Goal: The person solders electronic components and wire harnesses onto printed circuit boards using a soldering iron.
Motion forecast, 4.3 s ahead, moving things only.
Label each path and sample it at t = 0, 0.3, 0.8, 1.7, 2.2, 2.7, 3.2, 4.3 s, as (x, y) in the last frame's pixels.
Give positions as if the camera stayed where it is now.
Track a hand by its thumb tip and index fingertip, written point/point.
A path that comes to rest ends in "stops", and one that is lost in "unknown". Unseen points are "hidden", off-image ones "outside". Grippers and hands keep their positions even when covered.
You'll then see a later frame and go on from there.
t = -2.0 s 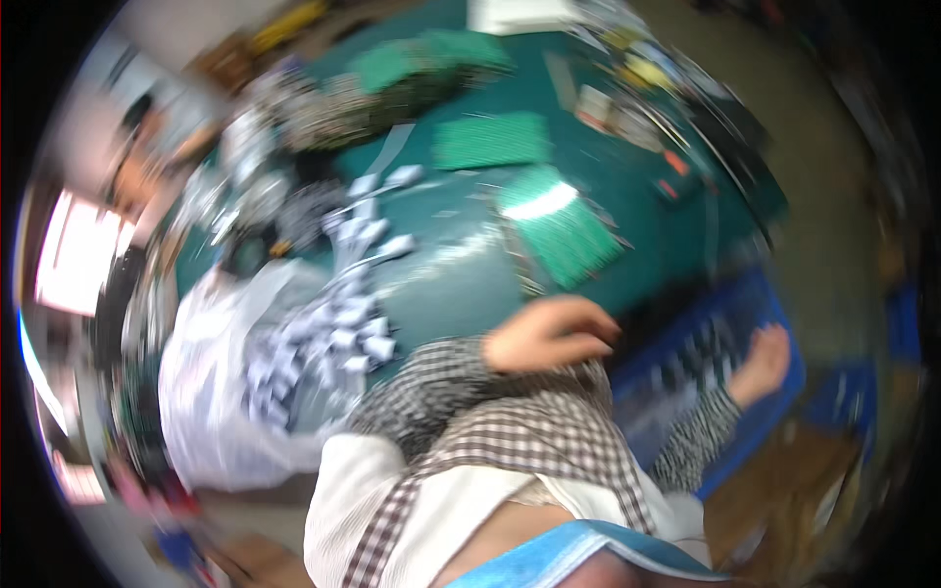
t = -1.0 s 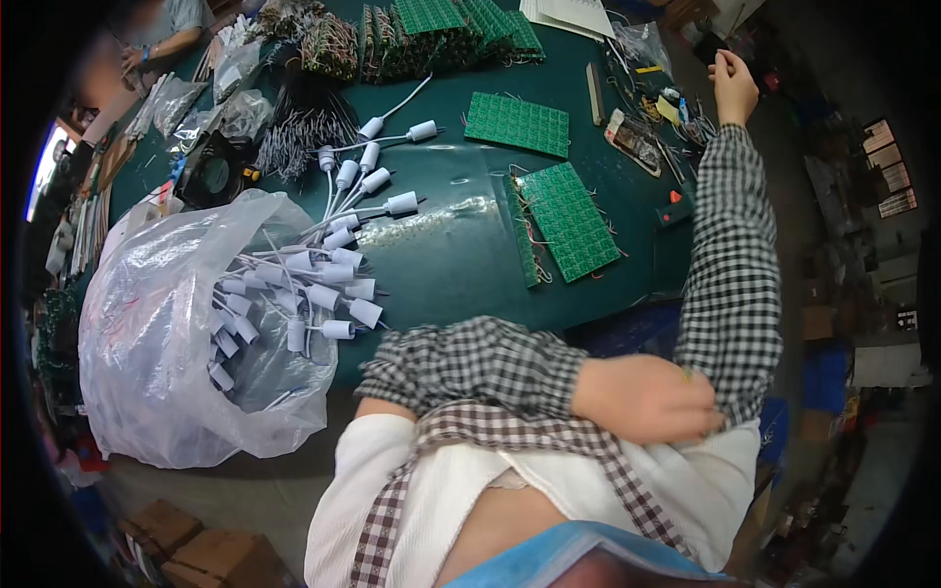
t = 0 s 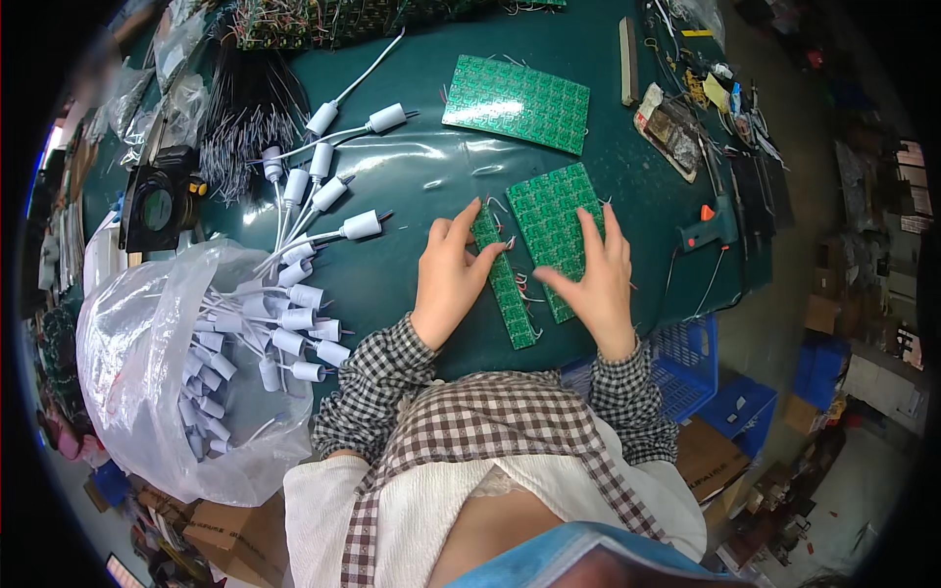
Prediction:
green soldering gun: (715, 225) (715, 225) (715, 225) (715, 225) (715, 225) (725, 224) (739, 238) (878, 355)
white lamp socket with cable: (362, 225) (362, 225) (362, 225) (362, 225) (362, 225) (362, 225) (405, 231) (452, 205)
left hand: (498, 252)/(475, 203) (498, 244)/(476, 199) (490, 233)/(482, 199) (495, 230)/(486, 198) (492, 236)/(471, 194) (311, 286)/(295, 265) (419, 239)/(417, 215) (464, 212)/(464, 207)
right hand: (538, 269)/(581, 211) (536, 274)/(577, 211) (527, 281)/(565, 218) (538, 278)/(557, 222) (543, 267)/(575, 211) (712, 224)/(719, 240) (717, 225)/(716, 249) (892, 335)/(887, 307)

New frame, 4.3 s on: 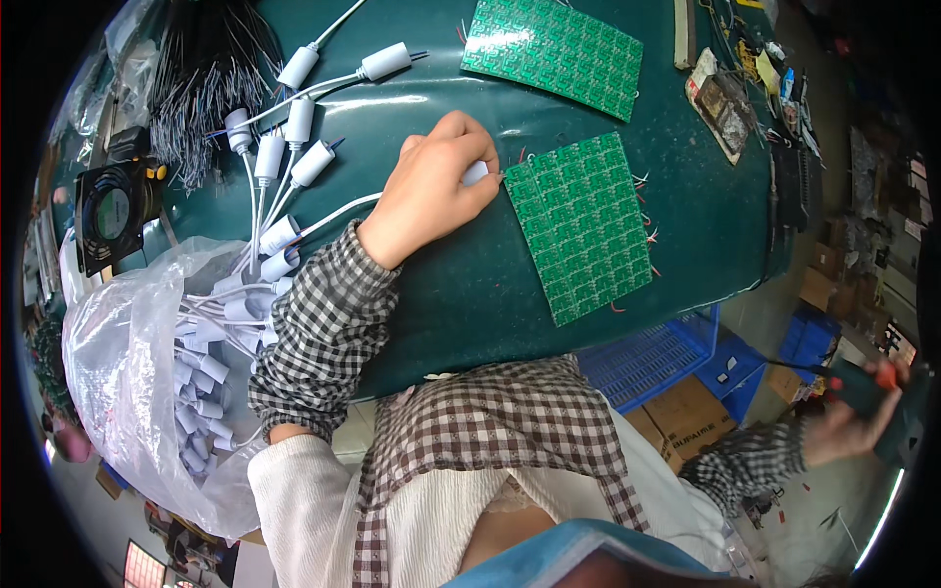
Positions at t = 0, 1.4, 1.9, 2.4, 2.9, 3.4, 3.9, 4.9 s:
green soldering gun: (879, 404) (617, 285) (614, 286) (614, 285) (612, 284) (623, 283) (631, 278) (632, 277)
right hand: (896, 394)/(898, 362) (572, 313)/(597, 278) (568, 316)/(593, 282) (569, 314)/(593, 281) (567, 316)/(593, 282) (575, 314)/(602, 273) (589, 306)/(603, 267) (593, 306)/(600, 278)

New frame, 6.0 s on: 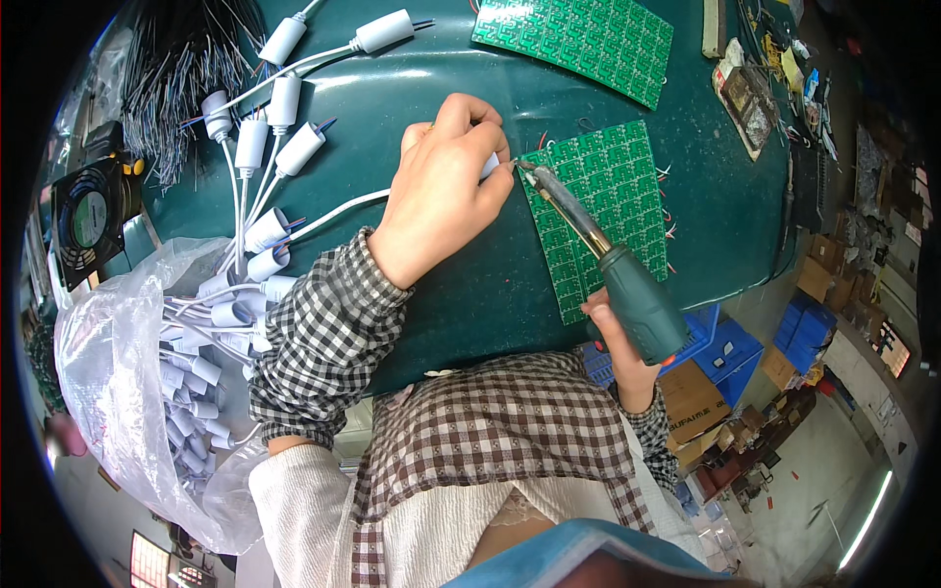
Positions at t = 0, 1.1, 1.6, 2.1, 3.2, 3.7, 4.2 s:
green soldering gun: (629, 285) (627, 284) (636, 287) (638, 289) (670, 277) (688, 284) (689, 291)
white lamp socket with cable: hidden (488, 165) (490, 165) hidden (487, 157) (476, 150) (476, 150)
right hand: (579, 310)/(604, 280) (577, 307)/(603, 277) (585, 306)/(607, 279) (587, 307)/(611, 278) (628, 297)/(641, 263) (652, 293)/(654, 265) (654, 301)/(657, 275)

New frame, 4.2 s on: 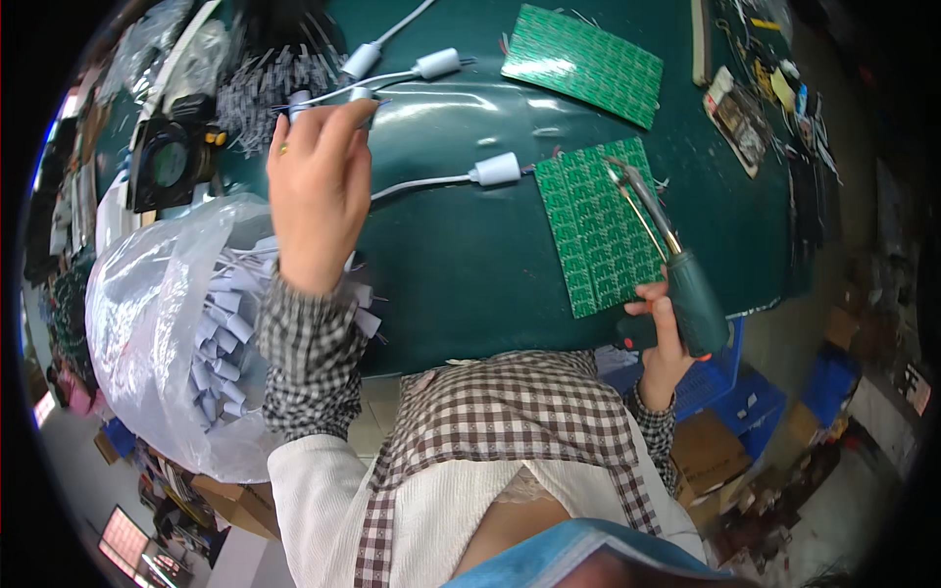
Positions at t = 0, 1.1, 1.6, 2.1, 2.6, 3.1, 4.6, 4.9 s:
green soldering gun: (690, 287) (675, 292) (647, 301) (636, 298) (631, 297) (640, 299) (635, 301) (643, 301)
left hand: (368, 137)/(379, 105) (519, 192)/(514, 184) (521, 191)/(512, 187) unknown
right hand: (657, 298)/(659, 275) (636, 309)/(644, 280) (598, 323)/(620, 296) stops

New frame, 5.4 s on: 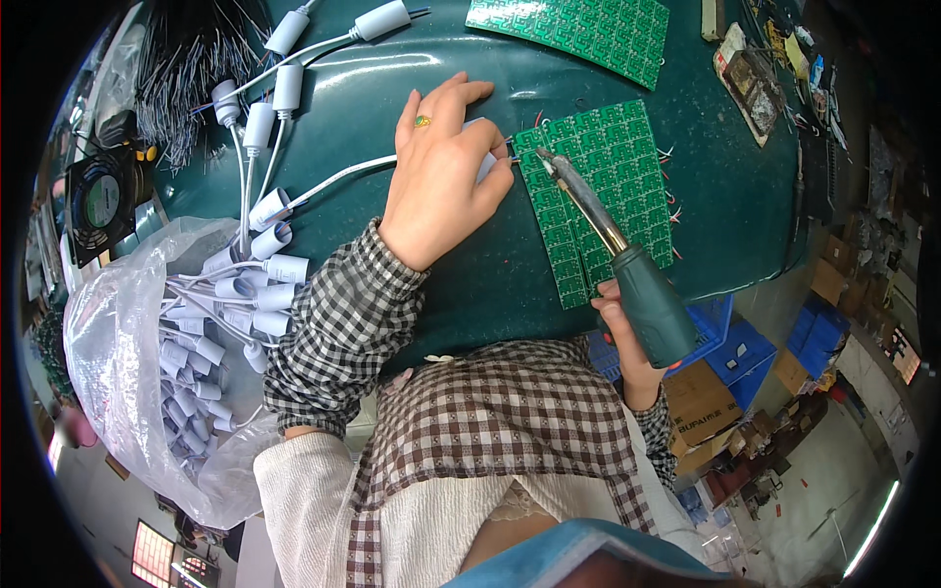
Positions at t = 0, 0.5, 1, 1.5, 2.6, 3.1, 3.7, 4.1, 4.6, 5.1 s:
green soldering gun: (641, 287) (661, 278) (675, 280) (673, 295) (665, 297) (641, 300) (628, 296) stops
white lamp socket with cable: (381, 21) (381, 21) (429, 38) (499, 207) (494, 192) hidden hidden hidden hidden hidden
left hand: (495, 161)/(486, 158) (490, 147)/(478, 105) (441, 55)/outside (502, 213)/(501, 185) (503, 181)/(495, 176) stops
right hand: (587, 306)/(613, 274) (611, 294)/(631, 264) (630, 295)/(643, 265) (621, 310)/(644, 274) (610, 314)/(634, 277) (587, 322)/(607, 296) (581, 321)/(605, 285) (578, 319)/(604, 285) (582, 324)/(609, 290) (580, 324)/(606, 292)

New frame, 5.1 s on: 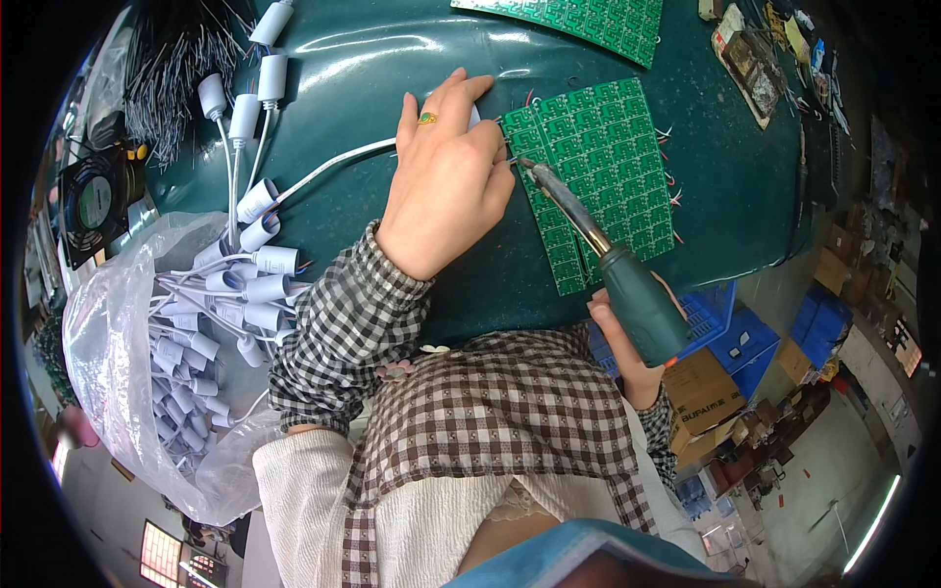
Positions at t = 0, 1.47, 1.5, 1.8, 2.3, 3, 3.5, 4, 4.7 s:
green soldering gun: (631, 285) (633, 288) (634, 287) (637, 286) (662, 267) (677, 279) (683, 286) stops
white lamp socket with cable: (272, 78) (272, 78) (272, 78) (272, 78) (272, 78) (268, 75) (490, 223) (459, 233) (424, 225)
right hand: (579, 310)/(605, 277) (580, 309)/(612, 270) (582, 309)/(612, 270) (597, 300)/(619, 268) (605, 289)/(631, 253) (625, 291)/(639, 267) (631, 300)/(646, 271) (633, 297)/(649, 262) (649, 289)/(642, 272)

